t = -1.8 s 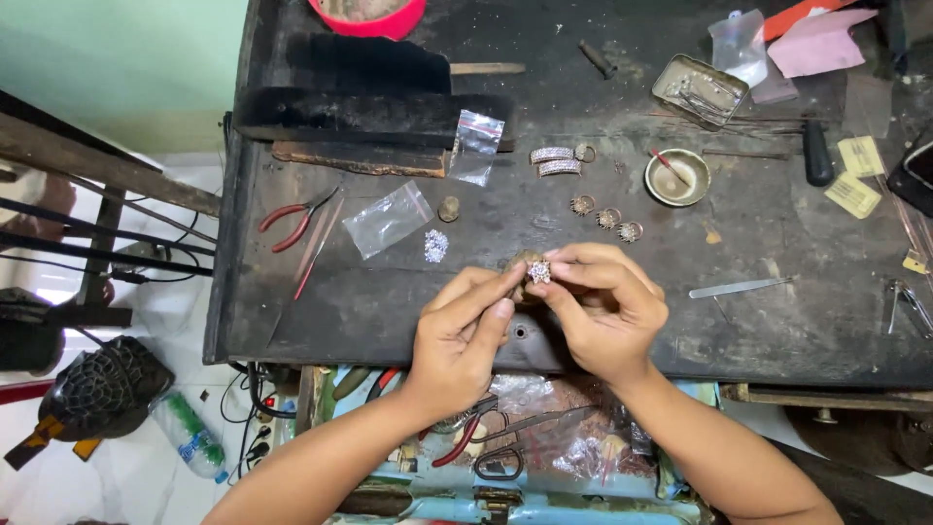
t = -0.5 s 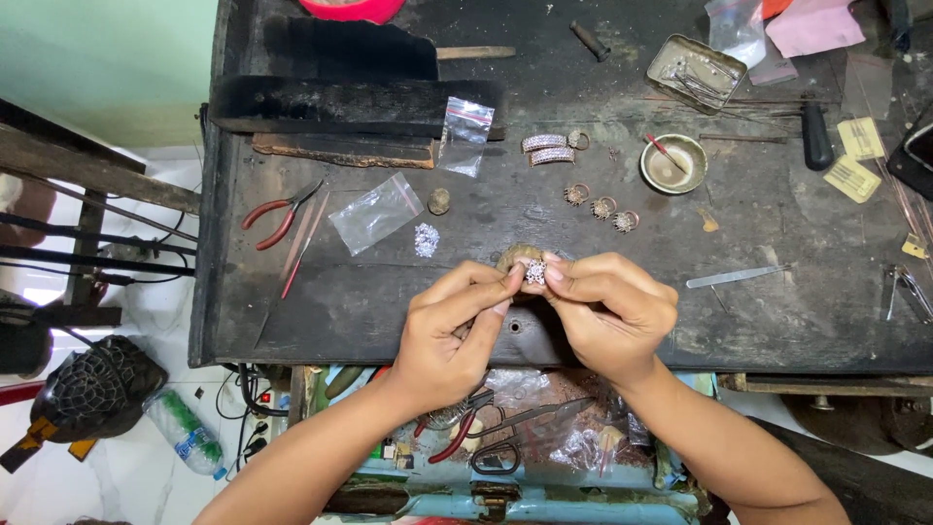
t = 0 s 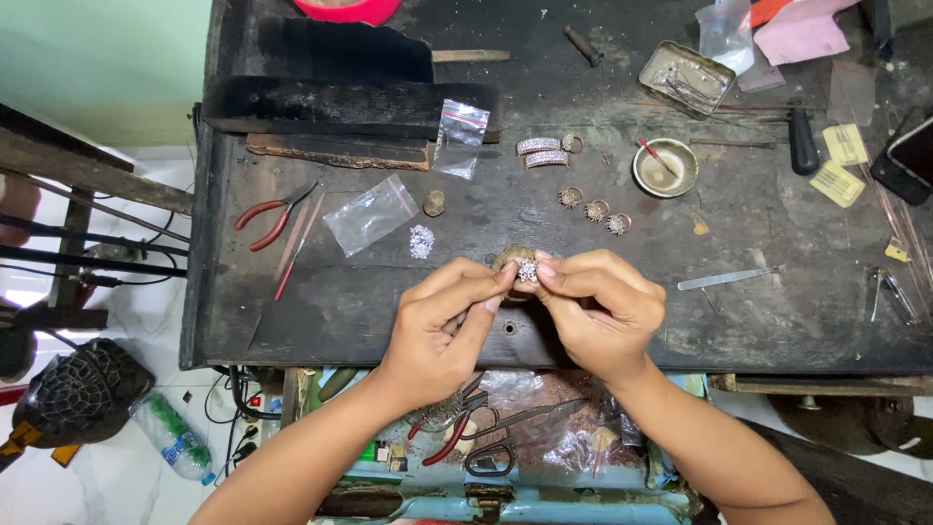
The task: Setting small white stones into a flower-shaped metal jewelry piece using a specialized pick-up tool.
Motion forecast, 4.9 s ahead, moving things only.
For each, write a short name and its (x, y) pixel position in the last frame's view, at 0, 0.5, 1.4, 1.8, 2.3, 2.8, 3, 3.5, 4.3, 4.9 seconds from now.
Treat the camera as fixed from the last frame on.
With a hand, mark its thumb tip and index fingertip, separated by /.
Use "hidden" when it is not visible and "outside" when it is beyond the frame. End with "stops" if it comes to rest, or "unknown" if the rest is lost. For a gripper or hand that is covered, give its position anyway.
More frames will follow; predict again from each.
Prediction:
flower-shaped ring with white stones: (526, 270) (545, 256) (545, 253) (544, 254) (542, 255) (543, 254) (541, 255) stops
left hand: (492, 291)/(518, 277) (397, 234)/(412, 218) (386, 248)/(401, 237) (387, 255)/(399, 245) (390, 255)/(400, 248) (388, 258)/(400, 252) (388, 259)/(401, 257) (378, 249)/(390, 240) (388, 242)/(403, 237) (389, 241)/(403, 237)
right hand: (529, 268)/(541, 281) (549, 263)/(567, 254) (548, 262)/(569, 248) (548, 262)/(567, 248) (544, 263)/(566, 248) (543, 264)/(566, 242) (540, 263)/(562, 244) (542, 263)/(556, 244) stops

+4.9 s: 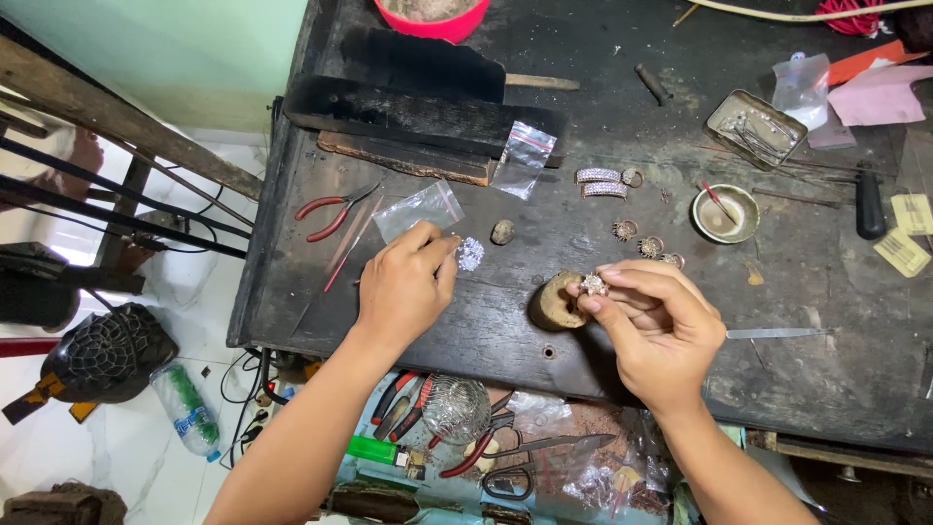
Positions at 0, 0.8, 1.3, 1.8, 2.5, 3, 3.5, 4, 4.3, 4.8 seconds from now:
left hand: (444, 251)/(456, 249) (444, 248)/(458, 240) (522, 283)/(546, 271) (552, 298)/(581, 278) (550, 302)/(586, 280) (548, 300)/(584, 282) (548, 299)/(584, 283) (547, 299)/(583, 283) (543, 296)/(582, 286) (547, 293)/(576, 295)

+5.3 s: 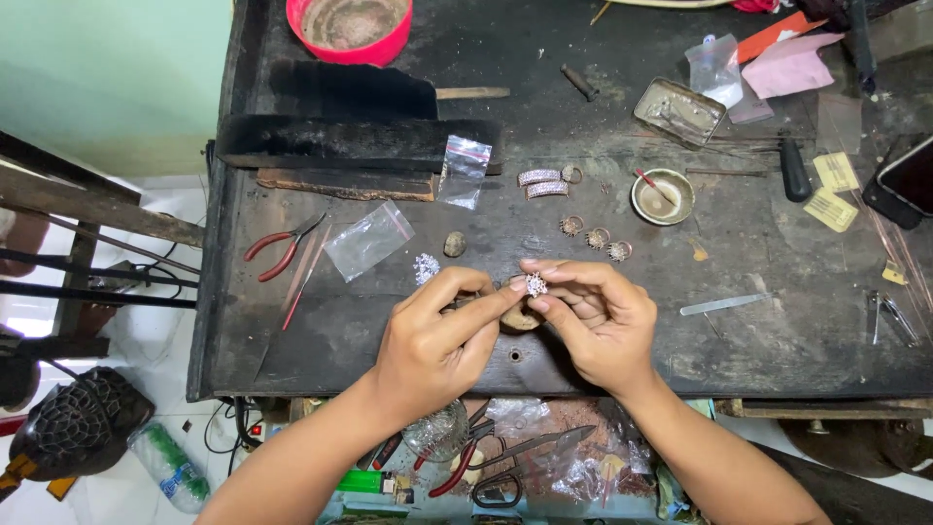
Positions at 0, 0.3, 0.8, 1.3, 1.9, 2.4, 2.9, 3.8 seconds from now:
flower-shaped ring with white stones: (535, 284) (535, 284) (535, 286) (533, 285) (536, 292) (543, 287) (544, 305) (551, 313)
left hand: (490, 299)/(517, 299) (493, 304)/(520, 296) (493, 302)/(523, 293) (495, 294)/(515, 292) (503, 294)/(521, 297) (512, 321)/(520, 288) (519, 327)/(531, 307) (527, 332)/(538, 317)
right hand: (539, 298)/(548, 276) (539, 298)/(548, 279) (536, 301)/(545, 283) (536, 300)/(548, 280) (538, 300)/(554, 284) (546, 304)/(565, 301) (542, 317)/(560, 330) (561, 314)/(576, 344)

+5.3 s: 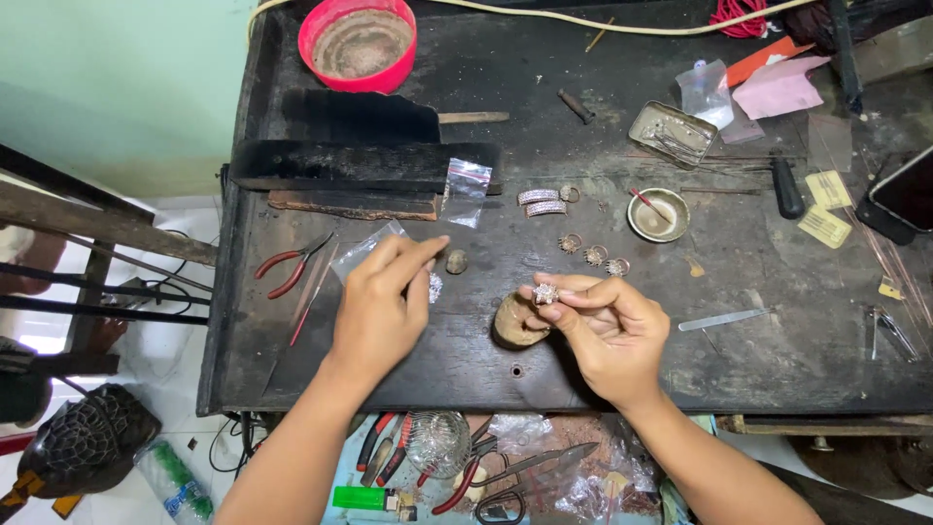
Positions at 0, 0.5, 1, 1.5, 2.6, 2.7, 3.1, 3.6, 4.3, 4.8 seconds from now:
left hand: (424, 260)/(444, 245) (424, 277)/(448, 269) (402, 283)/(422, 271) (398, 295)/(409, 286) (388, 297)/(403, 288) (388, 294)/(404, 286) (389, 296)/(404, 286) (391, 295)/(407, 288) (391, 293)/(408, 285) (500, 299)/(527, 277)

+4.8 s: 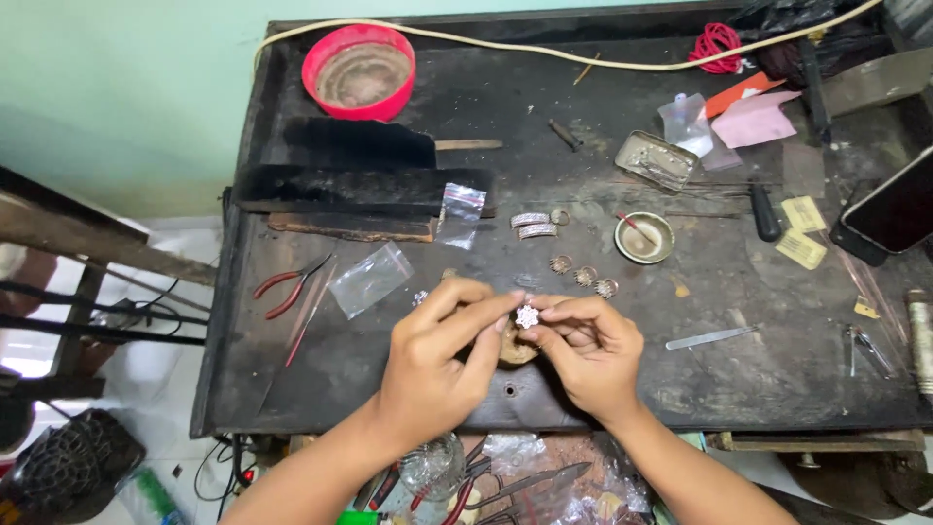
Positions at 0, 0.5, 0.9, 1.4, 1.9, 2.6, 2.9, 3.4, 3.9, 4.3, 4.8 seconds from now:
left hand: (493, 318)/(519, 297) (483, 340)/(512, 314) (485, 342)/(513, 319) (484, 343)/(513, 320) (481, 340)/(511, 323) (478, 340)/(508, 327) (475, 338)/(508, 326) (476, 340)/(512, 325) (478, 342)/(513, 327) (476, 342)/(512, 330) (481, 339)/(505, 343)
right hand: (529, 333)/(546, 321) (532, 327)/(540, 322) (533, 327)/(539, 322) (532, 327)/(538, 322) (529, 328)/(537, 323) (529, 328)/(535, 330) (532, 325)/(534, 328) (525, 325)/(538, 331) (527, 324)/(537, 333) (529, 320)/(539, 339) (516, 321)/(528, 328)

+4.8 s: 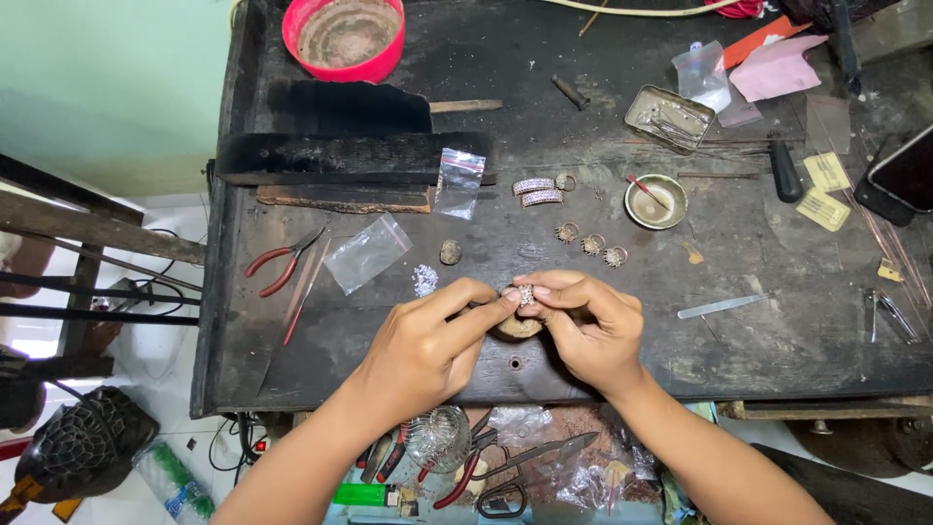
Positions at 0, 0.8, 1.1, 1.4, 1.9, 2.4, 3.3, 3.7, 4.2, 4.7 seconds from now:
flower-shaped ring with white stones: (525, 295) (527, 296) (529, 293) (532, 291) (528, 291) (526, 293) (524, 297) (526, 290) (546, 283) (555, 293)
thin red-handled pick-up tool: hidden outside (438, 415) (484, 347) (436, 298) (442, 309) (446, 357) (422, 376) hidden hidden
left hand: (484, 314)/(510, 317) (590, 482)/(549, 468) (630, 466)/(538, 315) (490, 285)/(516, 251) (499, 295)/(504, 290) (502, 292)/(503, 302) (502, 305)/(509, 321) (469, 292)/(489, 288) (474, 306)/(500, 266) (523, 323)/(537, 288)
right hand: (520, 293)/(533, 300) (538, 294)/(553, 304) (532, 297)/(553, 301) (534, 296)/(554, 297) (531, 298)/(547, 292) (525, 298)/(539, 293) (528, 295)/(537, 296) (527, 297)/(539, 283) (557, 294)/(568, 269) (563, 300)/(578, 287)

